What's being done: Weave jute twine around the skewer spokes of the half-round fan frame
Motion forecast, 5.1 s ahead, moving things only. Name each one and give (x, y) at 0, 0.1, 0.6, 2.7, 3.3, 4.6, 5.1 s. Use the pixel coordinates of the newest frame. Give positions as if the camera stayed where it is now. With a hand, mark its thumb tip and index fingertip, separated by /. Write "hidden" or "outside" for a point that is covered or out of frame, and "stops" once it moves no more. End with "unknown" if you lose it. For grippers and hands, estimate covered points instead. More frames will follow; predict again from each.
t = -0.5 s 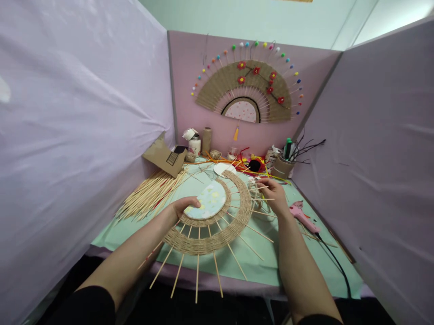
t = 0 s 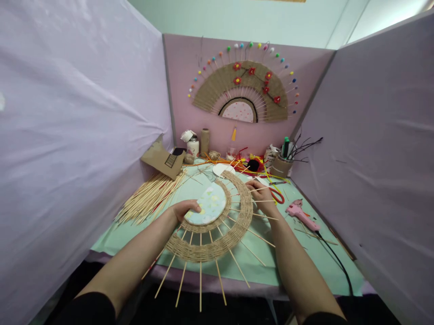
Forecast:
half-round woven fan frame with skewer spokes: (216, 222) (215, 222) (217, 231) (225, 236) (220, 233) (225, 240) (221, 236)
loose coil of jute twine: (255, 200) (255, 200) (256, 187) (259, 189) (256, 198) (252, 185) (251, 193)
left hand: (198, 212)/(214, 208) (197, 213)/(214, 208) (199, 219)/(217, 215) (228, 190)/(233, 197) (229, 179)/(234, 180) (239, 185)/(245, 188) (232, 180)/(234, 186)
right hand: (247, 186)/(244, 188) (248, 185)/(245, 186) (265, 178)/(263, 176) (239, 192)/(236, 193) (236, 177)/(238, 180) (231, 169)/(230, 167) unknown

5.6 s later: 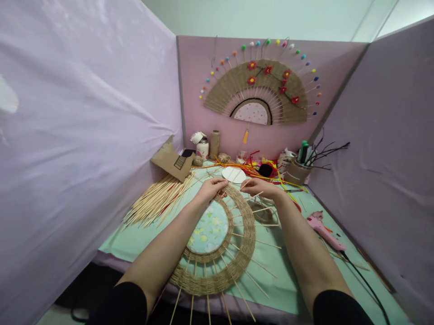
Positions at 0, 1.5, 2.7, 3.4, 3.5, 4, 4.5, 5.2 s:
half-round woven fan frame with skewer spokes: (218, 239) (216, 237) (215, 232) (212, 229) (212, 230) (211, 230) (211, 224) (215, 219)
loose coil of jute twine: (262, 210) (264, 212) (261, 212) (265, 214) (265, 214) (262, 213) (262, 214) (268, 198)
left hand: (231, 181)/(228, 182) (222, 184)/(228, 180) (218, 184)/(223, 178) (209, 178)/(214, 171) (208, 179)/(214, 172) (208, 180)/(215, 172) (203, 177)/(208, 168) (200, 177)/(200, 171)
right hand: (242, 191)/(242, 191) (249, 201)/(245, 201) (259, 193)/(254, 193) (247, 204)/(242, 205) (247, 205)/(243, 205) (252, 200)/(249, 200) (253, 198)/(251, 198) (245, 199)/(239, 198)

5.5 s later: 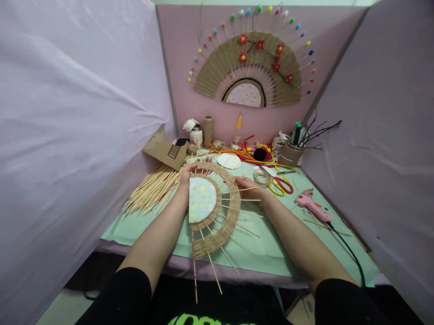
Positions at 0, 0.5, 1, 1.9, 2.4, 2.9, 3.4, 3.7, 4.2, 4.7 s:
half-round woven fan frame with skewer spokes: (214, 205) (226, 179) (216, 171) (212, 168) (213, 168) (209, 164) (213, 164) (211, 162) (206, 161) (201, 157)
loose coil of jute twine: (261, 178) (258, 195) (255, 195) stops
left hand: (198, 166)/(199, 159) (217, 177)/(222, 174) (208, 169)/(211, 164) (203, 165)/(206, 160) (204, 165)/(207, 161) (200, 162)/(202, 156) (204, 163)/(206, 157) (202, 162)/(205, 157) (198, 160)/(199, 154) (194, 159)/(192, 152)
right hand: (232, 178)/(227, 181) (246, 165)/(240, 168) (255, 162)/(251, 164) (244, 167)/(239, 164) (245, 174)/(240, 170) (249, 167)/(246, 165) (242, 175)/(239, 171) (240, 177)/(236, 171) (245, 177)/(238, 175) (244, 175)/(240, 177)

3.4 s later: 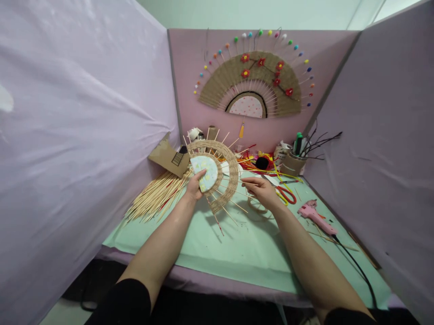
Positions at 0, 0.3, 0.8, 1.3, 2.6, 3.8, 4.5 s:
half-round woven fan frame with skewer spokes: (216, 172) (214, 170) (210, 169) (204, 165) (208, 163) (198, 158) (205, 163)
loose coil of jute twine: (258, 203) (256, 202) (257, 204) (257, 203) (254, 207) (255, 202) (247, 207)
left hand: (207, 171)/(210, 165) (205, 170)/(208, 165) (202, 168)/(202, 162) (198, 166)/(196, 160) (221, 182)/(229, 177) (217, 177)/(223, 167) (220, 177)/(226, 175)
right hand: (245, 183)/(241, 180) (243, 186)/(239, 180) (247, 185)/(241, 183) (246, 184)/(242, 186) (244, 182)/(238, 181) (255, 192)/(247, 187) (256, 185)/(235, 193)

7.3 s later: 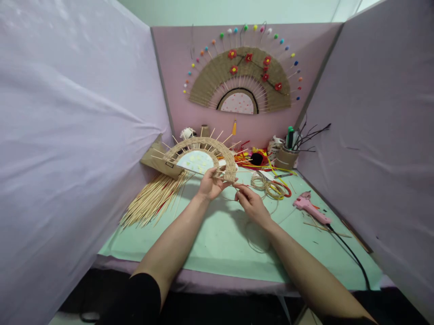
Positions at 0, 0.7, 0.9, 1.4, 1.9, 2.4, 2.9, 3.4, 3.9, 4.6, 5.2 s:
half-round woven fan frame with skewer spokes: (203, 157) (202, 155) (200, 157) (212, 163) (214, 165) (208, 167) (207, 169) (209, 170) (218, 173) (218, 173) (221, 173)
left hand: (218, 168)/(226, 166) (220, 174)/(229, 171) (217, 173)/(227, 171) (225, 181)/(237, 180) (222, 184)/(234, 182) (214, 187)/(228, 186) (210, 190)/(222, 188) (209, 191)/(222, 190) (212, 196)/(227, 193) (210, 198)/(226, 195) (211, 200)/(228, 187)
right hand: (237, 192)/(233, 187) (246, 190)/(244, 191) (246, 189)/(243, 191) (243, 190)/(248, 196) (243, 190)/(250, 198) (243, 192)/(251, 196) (249, 190)/(250, 190) (246, 189)/(252, 195) (246, 189)/(251, 194) (257, 183)/(256, 184) (252, 185)/(253, 189)

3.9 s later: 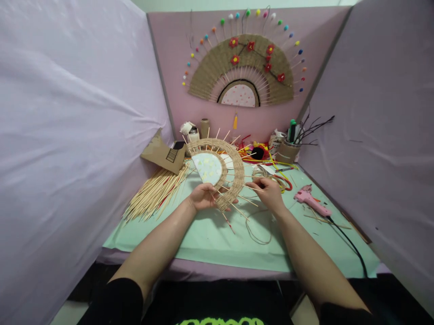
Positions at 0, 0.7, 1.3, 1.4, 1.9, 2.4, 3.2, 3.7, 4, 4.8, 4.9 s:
half-round woven fan frame with skewer spokes: (219, 167) (220, 167) (223, 167) (222, 168) (215, 165) (219, 169) (215, 175) (217, 182) (211, 186) (213, 194) (215, 197)
left hand: (214, 190)/(229, 186) (212, 192)/(228, 189) (213, 194)/(229, 181) (212, 192)/(228, 181) (207, 191)/(216, 184) (208, 182)/(214, 179) (202, 181)/(210, 178) (203, 178)/(211, 181) (198, 185)/(205, 186) (197, 188)/(208, 190) (199, 191)/(210, 194)
right hand: (247, 183)/(253, 188) (259, 176)/(258, 177) (253, 179)/(254, 182) (253, 180)/(256, 183) (252, 181)/(256, 185) (253, 181)/(258, 185) (259, 177)/(263, 181) (253, 180)/(258, 185) (250, 181)/(254, 186) (259, 181)/(259, 180) (253, 183)/(252, 184)

